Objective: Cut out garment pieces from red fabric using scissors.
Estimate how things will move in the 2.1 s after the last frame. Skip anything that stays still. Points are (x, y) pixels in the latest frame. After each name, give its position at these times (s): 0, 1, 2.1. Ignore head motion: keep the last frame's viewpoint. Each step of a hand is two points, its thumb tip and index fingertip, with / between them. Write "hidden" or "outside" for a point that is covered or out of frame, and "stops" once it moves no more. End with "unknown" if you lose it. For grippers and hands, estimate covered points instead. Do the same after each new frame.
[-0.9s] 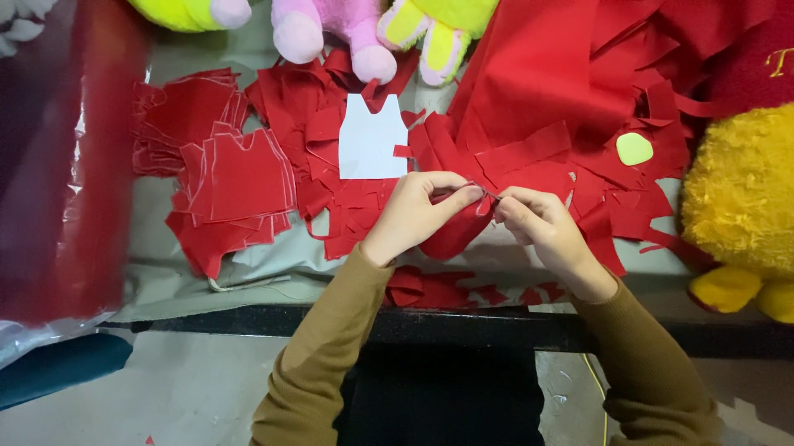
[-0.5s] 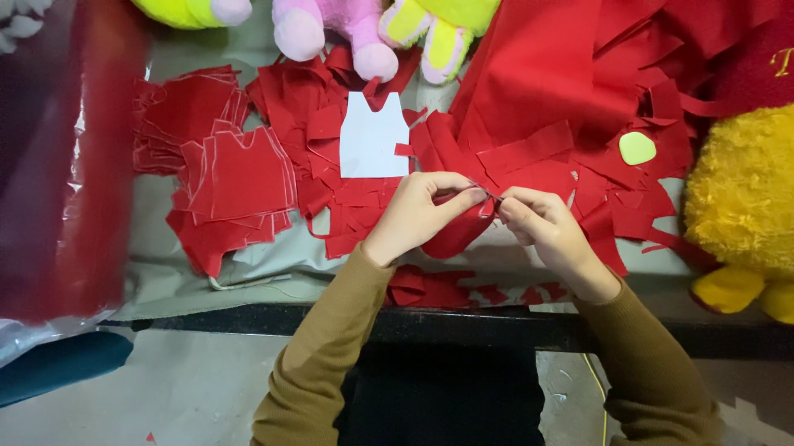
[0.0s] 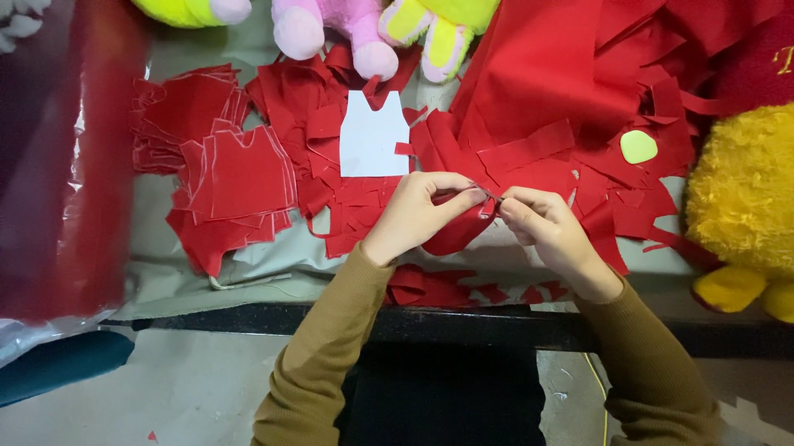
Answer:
small dark scissors: (495, 197) (528, 180) (505, 187)
small red fabric piece: (458, 227) (478, 204) (471, 220)
left hand: (486, 195)/(488, 193) (484, 192)/(479, 167) (488, 187)/(487, 179)
right hand: (502, 202)/(500, 223) (503, 195)/(507, 204) (516, 188)/(499, 204)

